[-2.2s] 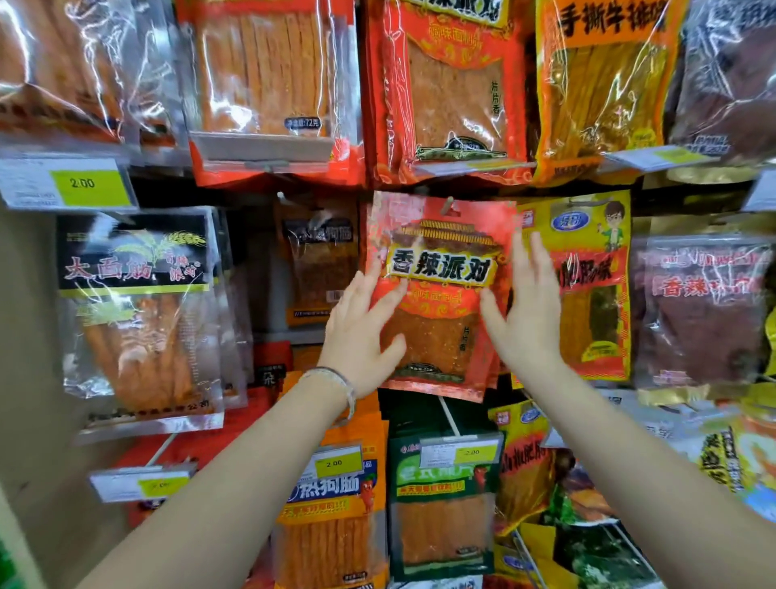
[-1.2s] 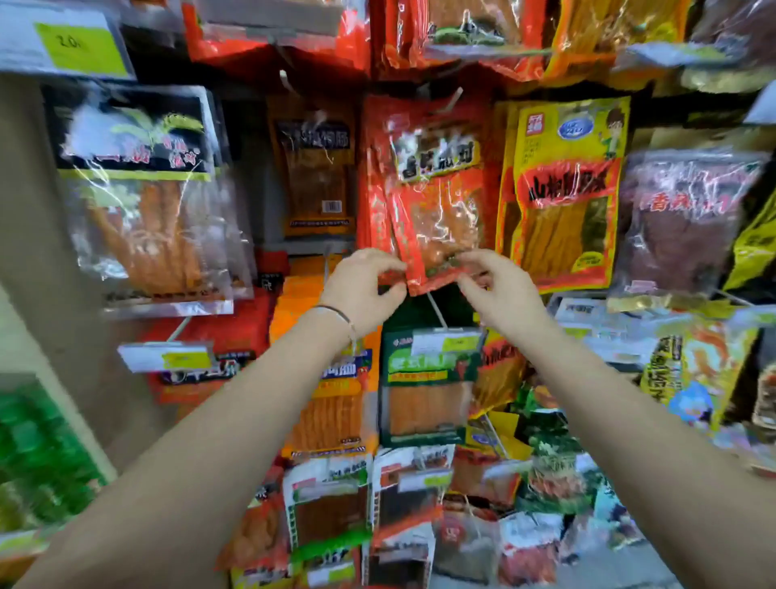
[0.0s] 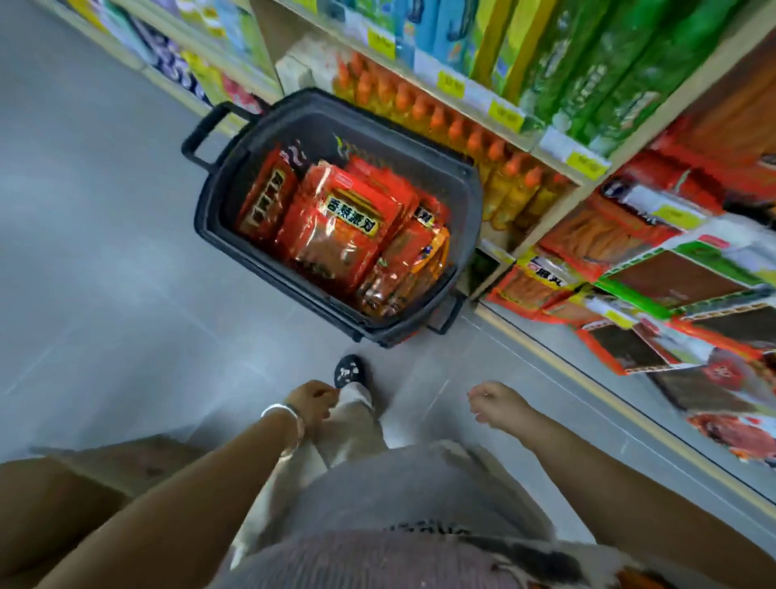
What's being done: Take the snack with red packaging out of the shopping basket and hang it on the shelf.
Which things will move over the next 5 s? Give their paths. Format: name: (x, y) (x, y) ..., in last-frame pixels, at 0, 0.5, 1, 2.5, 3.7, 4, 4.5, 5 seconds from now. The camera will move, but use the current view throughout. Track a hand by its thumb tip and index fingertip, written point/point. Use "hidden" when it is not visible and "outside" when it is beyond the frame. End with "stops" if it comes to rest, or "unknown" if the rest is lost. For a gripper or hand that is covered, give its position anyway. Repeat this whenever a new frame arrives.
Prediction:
red snack packet: (342, 231) (342, 231) (345, 221) (301, 236) (698, 209) outside hidden hidden
red snack packet: hidden hidden hidden (359, 222) outside outside hidden hidden
left hand: (331, 397)/(339, 396) (302, 239)/(308, 234) (314, 231)/(311, 236) (285, 229)/(271, 222) (757, 121)/(734, 148) outside unknown
right hand: (471, 396)/(472, 407) (372, 253)/(374, 254) (368, 246)/(374, 253) (363, 231)/(374, 239) outside unknown

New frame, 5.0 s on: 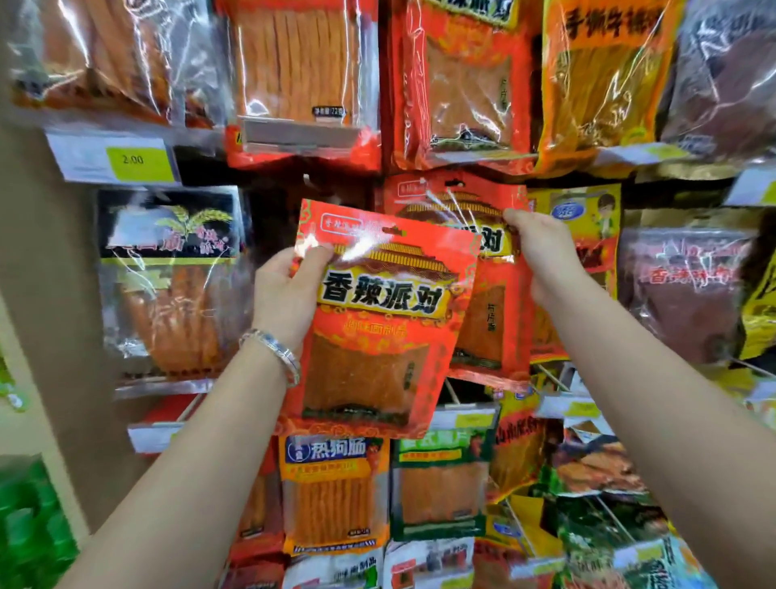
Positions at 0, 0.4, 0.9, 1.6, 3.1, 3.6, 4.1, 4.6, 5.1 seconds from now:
red snack packet: (376, 319) (403, 313) (476, 284) (450, 268) hidden hidden hidden hidden hidden
red snack packet: (485, 277) (493, 257) hidden hidden hidden hidden hidden hidden hidden
left hand: (329, 242)/(340, 255) (359, 239)/(363, 256) (426, 221)/(405, 156) (418, 302)/(415, 246) outside unknown
right hand: (498, 212)/(498, 221) (516, 225)/(539, 225) (512, 181)/(512, 190) (485, 263)/(516, 222) outside outside outside outside outside

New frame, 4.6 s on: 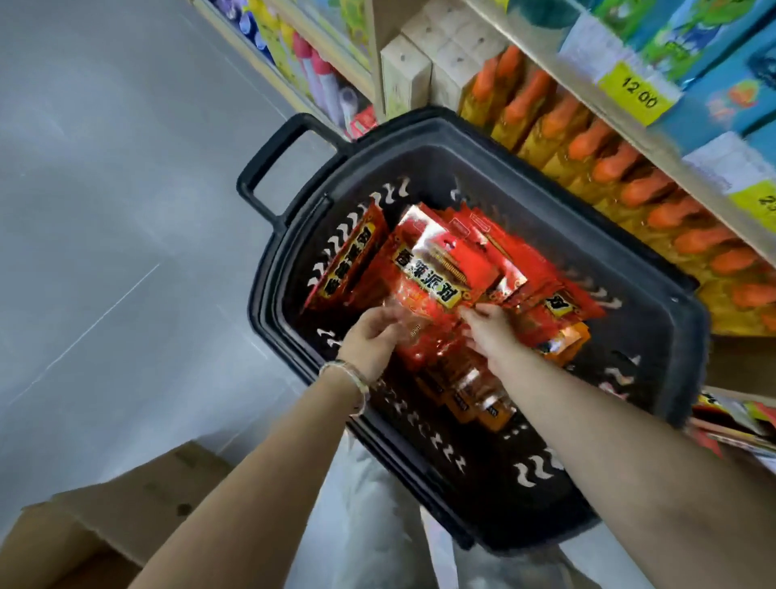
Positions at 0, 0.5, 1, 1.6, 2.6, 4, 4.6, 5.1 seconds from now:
red snack packet: (427, 282) (454, 304) (428, 328) (407, 295) hidden hidden hidden hidden
red snack packet: hidden (415, 196) (415, 196) (467, 252) hidden hidden hidden hidden
left hand: (402, 322)/(408, 314) (395, 321)/(398, 315) (412, 326)/(407, 314) (389, 305)/(376, 309) unknown
right hand: (458, 306)/(462, 305) (493, 318)/(491, 328) (501, 311)/(475, 321) (475, 301)/(475, 310) unknown

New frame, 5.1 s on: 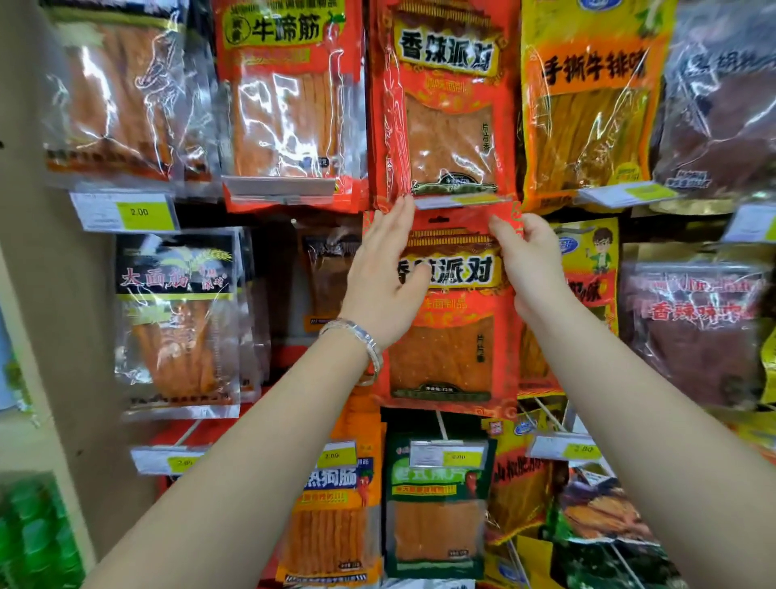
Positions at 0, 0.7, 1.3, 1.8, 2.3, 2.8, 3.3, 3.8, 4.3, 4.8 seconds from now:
red snack packet: (446, 306) (429, 312) (418, 295) (421, 308) stops
left hand: (424, 257)/(409, 190) (411, 365)/(412, 314) (396, 366)/(402, 325) (345, 535)/(356, 517) unknown
right hand: (489, 213)/(486, 231) (460, 328)/(481, 290) (443, 355)/(445, 306) (428, 544)/(433, 524) outside outside outside outside outside outside

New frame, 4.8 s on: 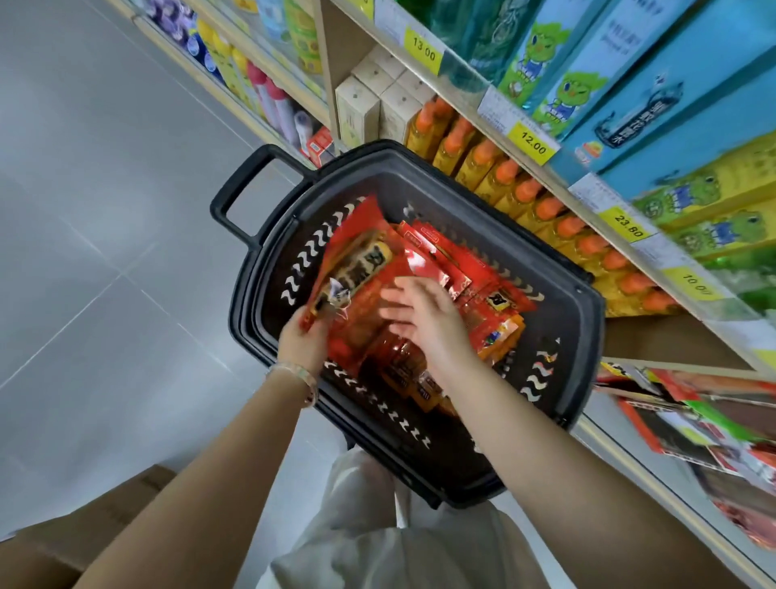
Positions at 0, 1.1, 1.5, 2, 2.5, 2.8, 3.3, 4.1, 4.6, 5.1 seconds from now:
red snack packet: (355, 282) (328, 308) (513, 338) outside hidden hidden hidden hidden hidden hidden
red snack packet: (418, 267) (427, 342) (633, 419) outside hidden hidden hidden hidden hidden hidden
left hand: (329, 303)/(332, 307) (324, 330)/(336, 343) (474, 347)/(473, 347) unknown
right hand: (402, 284)/(394, 283) (461, 364)/(458, 375) (662, 478)/(668, 529) outside unknown

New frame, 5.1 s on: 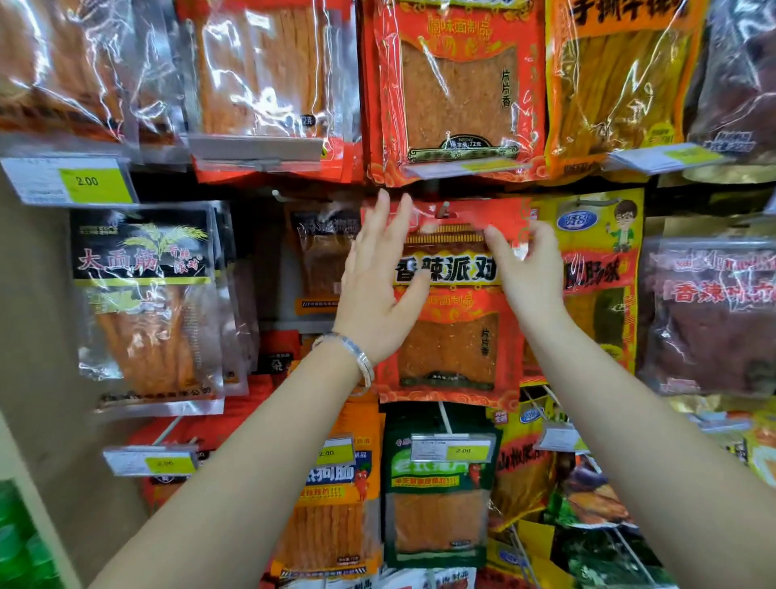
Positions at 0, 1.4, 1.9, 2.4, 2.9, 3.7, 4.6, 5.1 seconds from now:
red snack packet: (446, 300) (434, 318) hidden hidden hidden hidden hidden hidden
left hand: (426, 266)/(406, 193) (303, 551)/(315, 526) unknown
right hand: (488, 229)/(504, 227) (451, 558)/(449, 537) outside outside outside outside outside outside

